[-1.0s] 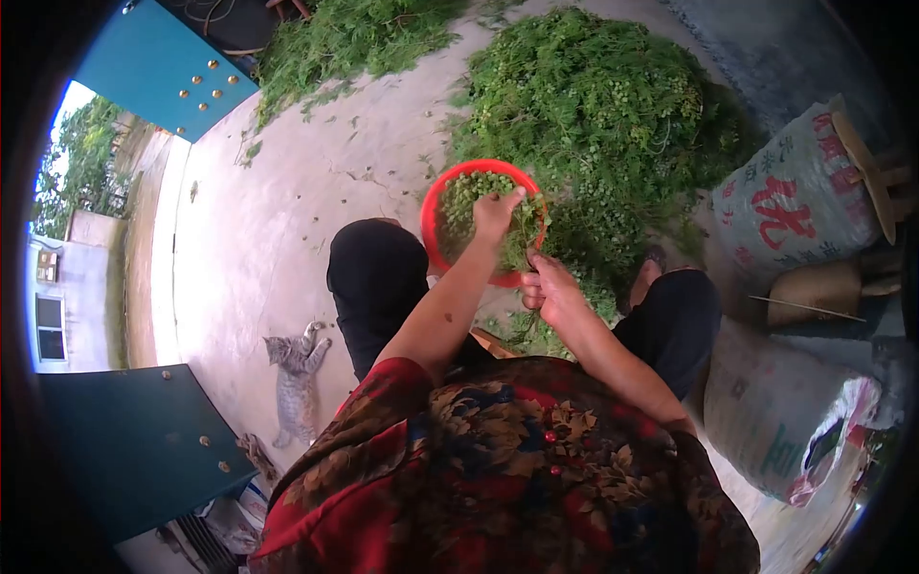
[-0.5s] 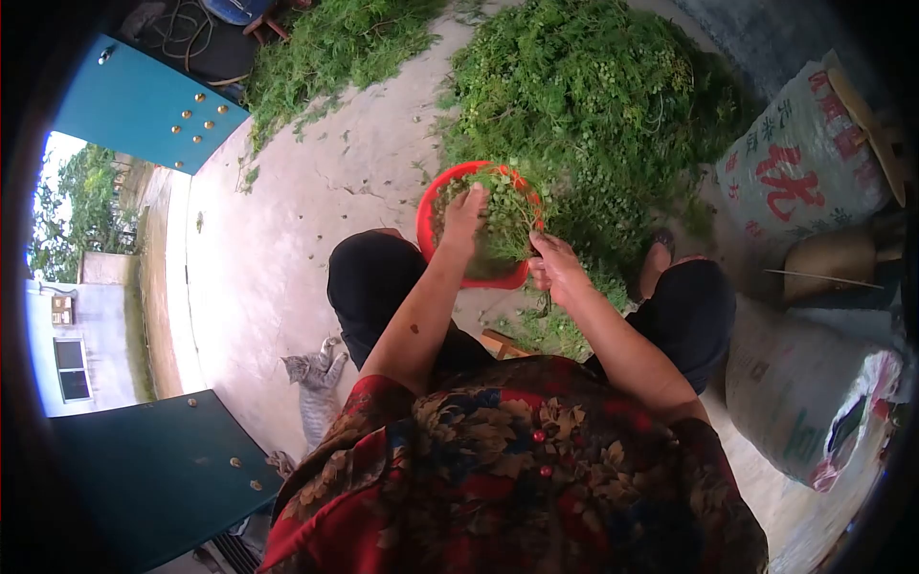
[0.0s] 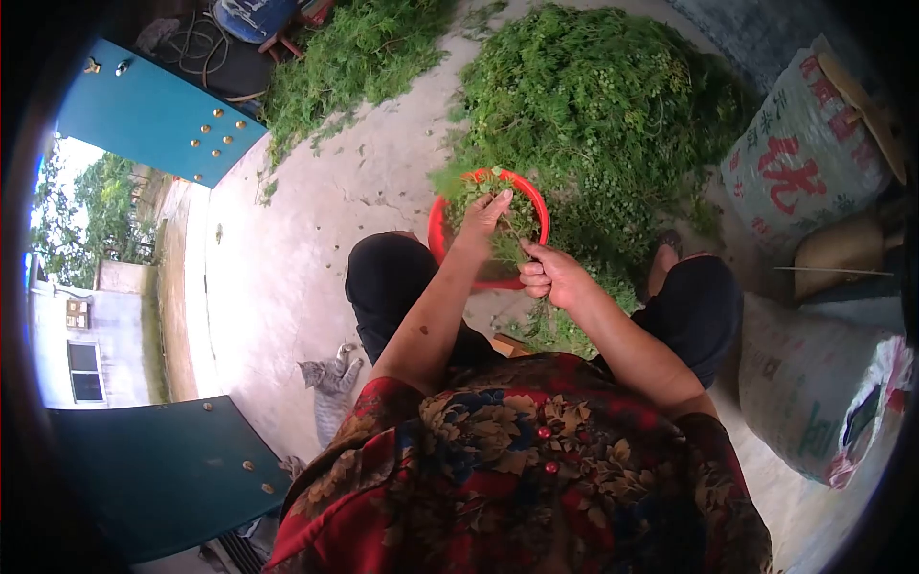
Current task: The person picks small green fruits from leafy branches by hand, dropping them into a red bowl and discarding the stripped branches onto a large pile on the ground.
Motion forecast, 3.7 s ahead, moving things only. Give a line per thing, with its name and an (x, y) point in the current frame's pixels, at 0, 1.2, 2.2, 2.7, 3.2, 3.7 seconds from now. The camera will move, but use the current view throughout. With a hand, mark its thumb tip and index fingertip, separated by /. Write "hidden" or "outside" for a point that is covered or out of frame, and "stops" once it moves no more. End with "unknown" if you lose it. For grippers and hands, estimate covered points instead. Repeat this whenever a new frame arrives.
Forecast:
leafy branch with small green fruits: (500, 212) (515, 213) (514, 235) (520, 208) (513, 233) (523, 232)
left hand: (509, 193)/(509, 202) (496, 221)/(500, 215) (511, 225)/(508, 213) (499, 206)/(499, 164) (509, 211)/(508, 206) (495, 212)/(503, 204)
right hand: (525, 242)/(535, 252) (531, 235)/(538, 244) (533, 241)/(540, 254) (540, 238)/(545, 248) (534, 251)/(541, 264) (547, 257)/(551, 264)

